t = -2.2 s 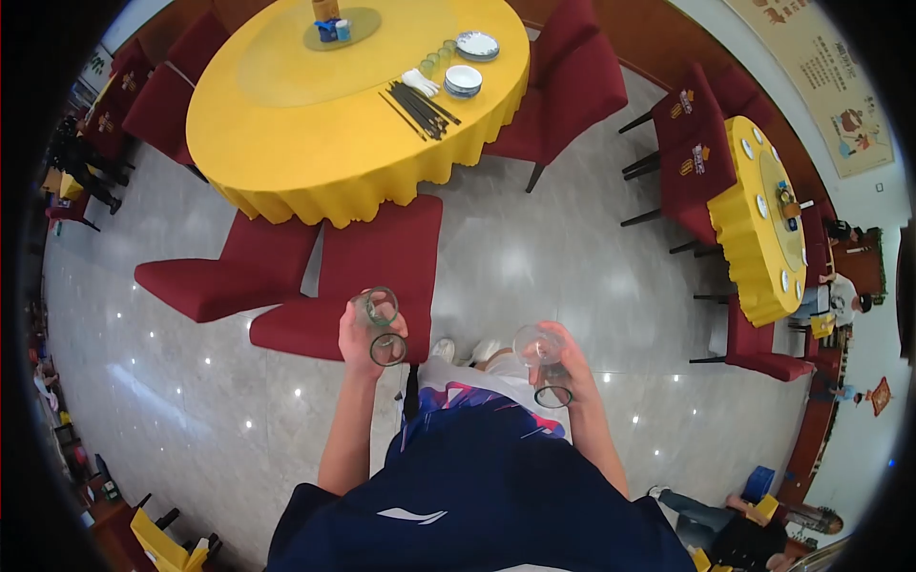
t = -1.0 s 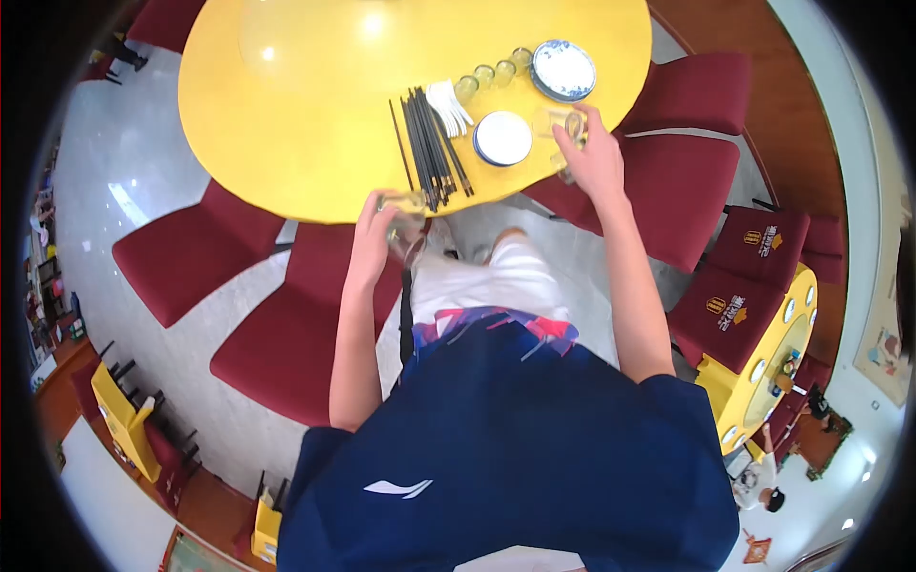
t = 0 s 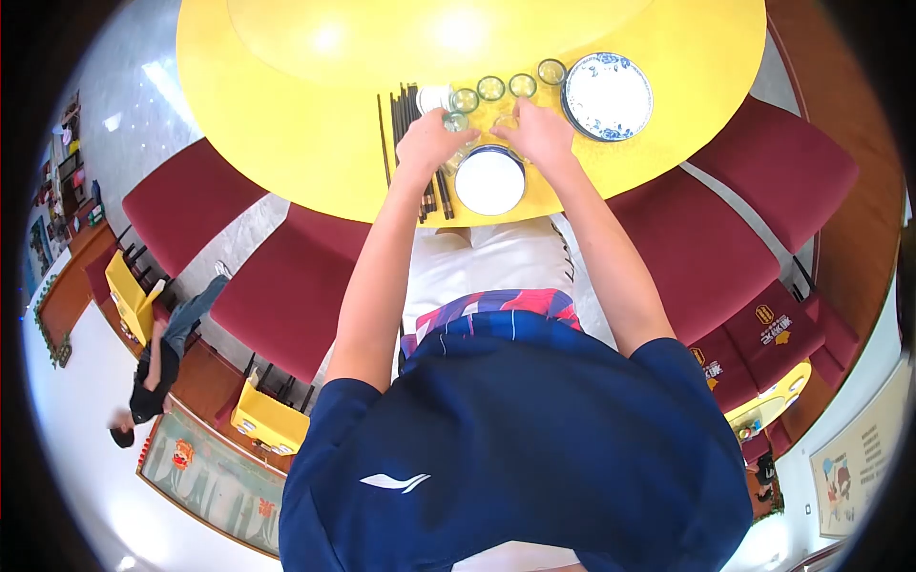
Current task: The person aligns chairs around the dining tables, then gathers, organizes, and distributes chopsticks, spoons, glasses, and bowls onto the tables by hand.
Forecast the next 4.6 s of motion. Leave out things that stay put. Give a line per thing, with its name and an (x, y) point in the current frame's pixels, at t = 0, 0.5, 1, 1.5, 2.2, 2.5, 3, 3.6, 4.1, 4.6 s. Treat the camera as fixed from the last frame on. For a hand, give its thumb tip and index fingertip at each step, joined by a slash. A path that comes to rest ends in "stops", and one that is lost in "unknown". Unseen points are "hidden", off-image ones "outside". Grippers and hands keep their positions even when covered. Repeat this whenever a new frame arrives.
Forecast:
green-tinted drinking glass: (457, 124) (469, 121) (474, 127) stops
green-tinted drinking glass: (455, 157) (455, 157) (455, 156) (457, 150) (433, 158) (463, 149) (548, 119) (583, 124) (557, 133) (564, 130)
green-tinted drinking glass: (529, 157) (531, 151) (527, 139) (524, 139) (556, 121) (535, 114) hidden hidden (535, 112) (535, 112)
left hand: (477, 135)/(440, 117) (488, 132)/(456, 116) (476, 127)/(460, 133) (470, 123)/(461, 126) (431, 136)/(439, 137) (462, 143)/(465, 132) (555, 137)/(550, 99) (585, 140)/(594, 98) (538, 146)/(541, 108) (480, 139)/(465, 112)
right hand: (496, 131)/(523, 119) (510, 129)/(528, 132) (504, 114)/(519, 117) (513, 110)/(521, 112) (554, 131)/(567, 106) (535, 128)/(546, 102) (557, 143)/(568, 116) (593, 134)/(589, 129) (573, 133)/(572, 129) (568, 134)/(572, 125)

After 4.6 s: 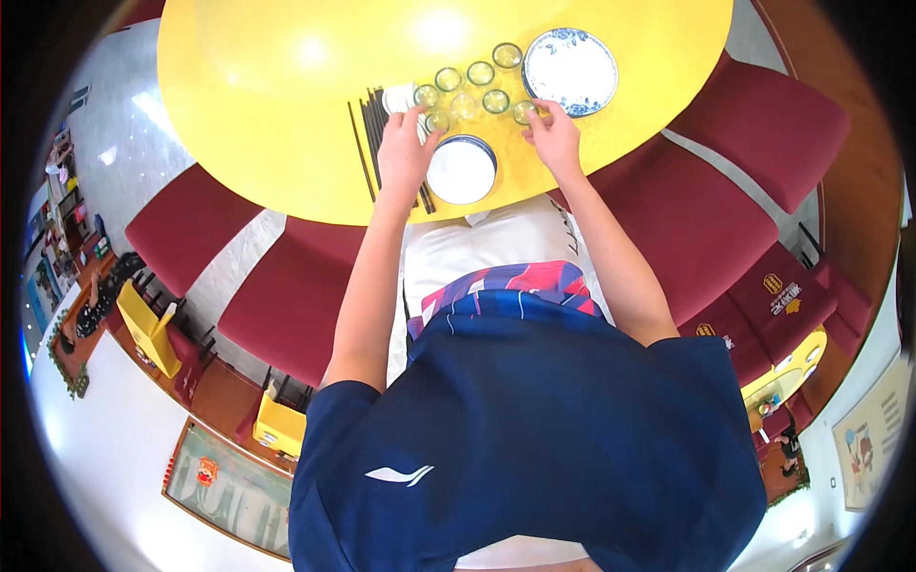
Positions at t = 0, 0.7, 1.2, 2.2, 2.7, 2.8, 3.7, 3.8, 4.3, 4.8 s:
left hand: (440, 132)/(423, 109) (434, 127)/(426, 112) (435, 126)/(424, 120) (428, 126)/(422, 123) (383, 212)/(404, 217) (380, 255)/(405, 261) (440, 382)/(442, 372) (457, 384)/(458, 374) (398, 418)/(406, 413) (418, 438)/(422, 435)
right hand: (528, 116)/(532, 107) (528, 112)/(530, 99) (519, 116)/(535, 103) (529, 111)/(538, 116) (542, 175)/(540, 201) (539, 211)/(535, 235) (396, 388)/(396, 382) (387, 400)/(387, 394) (346, 415)/(347, 407) (346, 420)/(344, 413)

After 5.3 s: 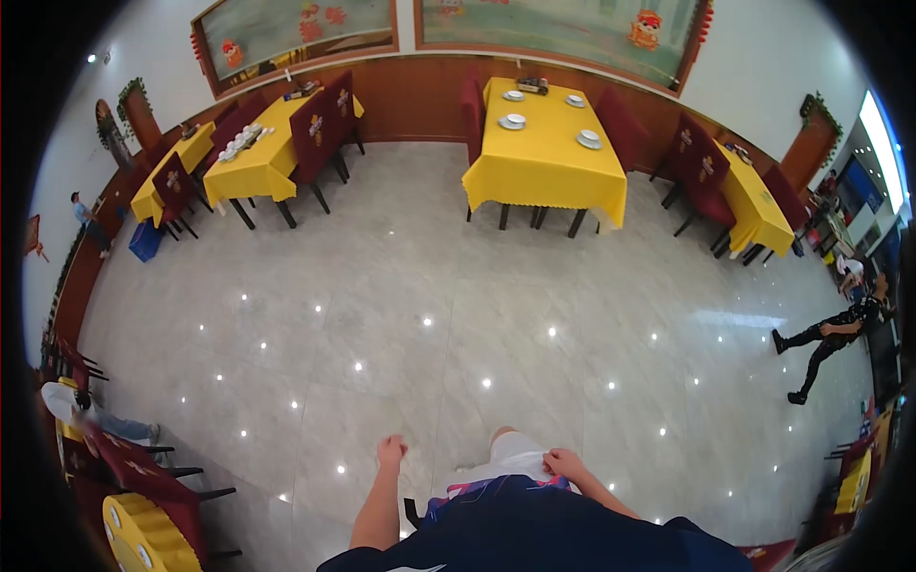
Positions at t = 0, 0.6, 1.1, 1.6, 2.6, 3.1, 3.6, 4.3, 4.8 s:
left hand: (395, 434)/(402, 438) (370, 365)/(379, 376) (351, 291)/(357, 295) (356, 169)/(359, 173) (384, 124)/(385, 125) (412, 90)/(411, 91) (439, 76)/(436, 77) (464, 65)/(459, 65) (500, 64)/(493, 66)
right hand: (544, 456)/(544, 464) (498, 265)/(501, 280) (462, 200)/(462, 209) (445, 164)/(443, 171) (478, 87)/(475, 90) (485, 86)/(482, 91) (511, 87)/(508, 93) (519, 97)/(517, 102) (505, 82)/(500, 84)

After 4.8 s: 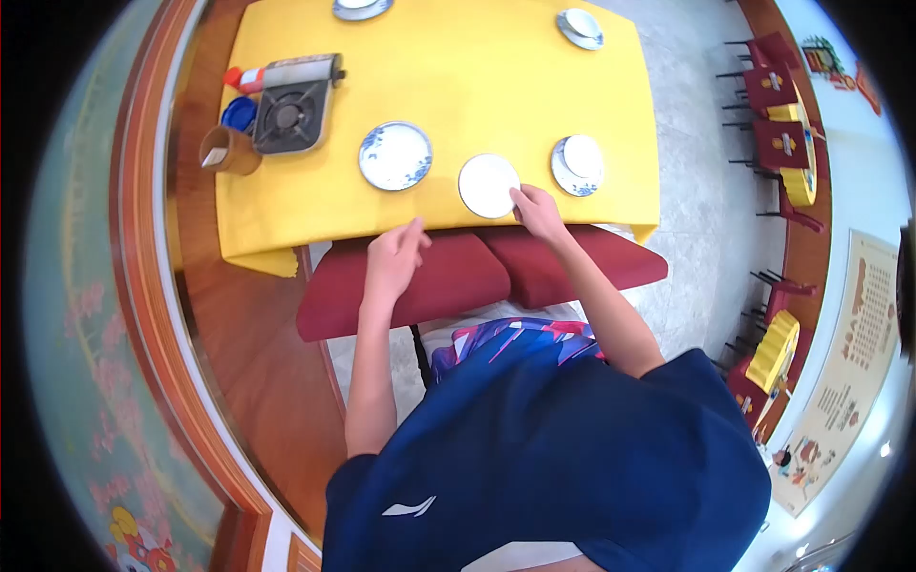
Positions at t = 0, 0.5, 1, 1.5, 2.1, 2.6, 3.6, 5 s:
white bowl with blue rim: (488, 186) (595, 181) (585, 152) (582, 151) (646, 162) (726, 194) (664, 52) (591, 11)
white bowl with blue rim: (582, 156) (582, 156) (582, 156) (579, 154) (642, 163) (722, 194) (661, 53) (589, 15)
left hand: (412, 219)/(419, 250) (583, 177)/(568, 185) (572, 153)/(561, 161) (571, 146)/(559, 146) (638, 155)/(625, 152) (723, 189)/(715, 185) (661, 57)/(652, 58) (597, 15)/(595, 25)
right hand: (513, 190)/(515, 208) (609, 183)/(609, 195) (601, 151)/(600, 159) (593, 149)/(597, 147) (653, 160)/(648, 156) (729, 195)/(727, 187) (670, 43)/(661, 35) (578, 1)/(564, 3)

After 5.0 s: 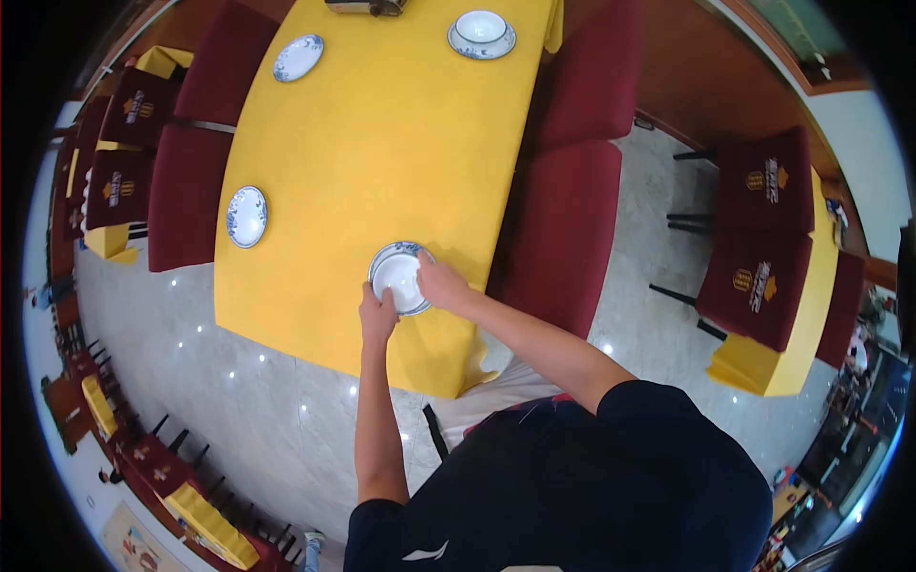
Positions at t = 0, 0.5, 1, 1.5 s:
white bowl with blue rim: (402, 282) (430, 320) (511, 215) (533, 117)
white bowl with blue rim: (401, 280) (430, 320) (508, 215) (529, 116)
white bowl with blue rim: (399, 279) (429, 316) (504, 218) (522, 119)
left hand: (390, 286)/(381, 281) (422, 333)/(414, 326) (504, 238)/(491, 242) (523, 128)/(504, 132)
right hand: (423, 268)/(426, 249) (443, 303)/(443, 286) (526, 191)/(524, 178) (542, 100)/(530, 90)

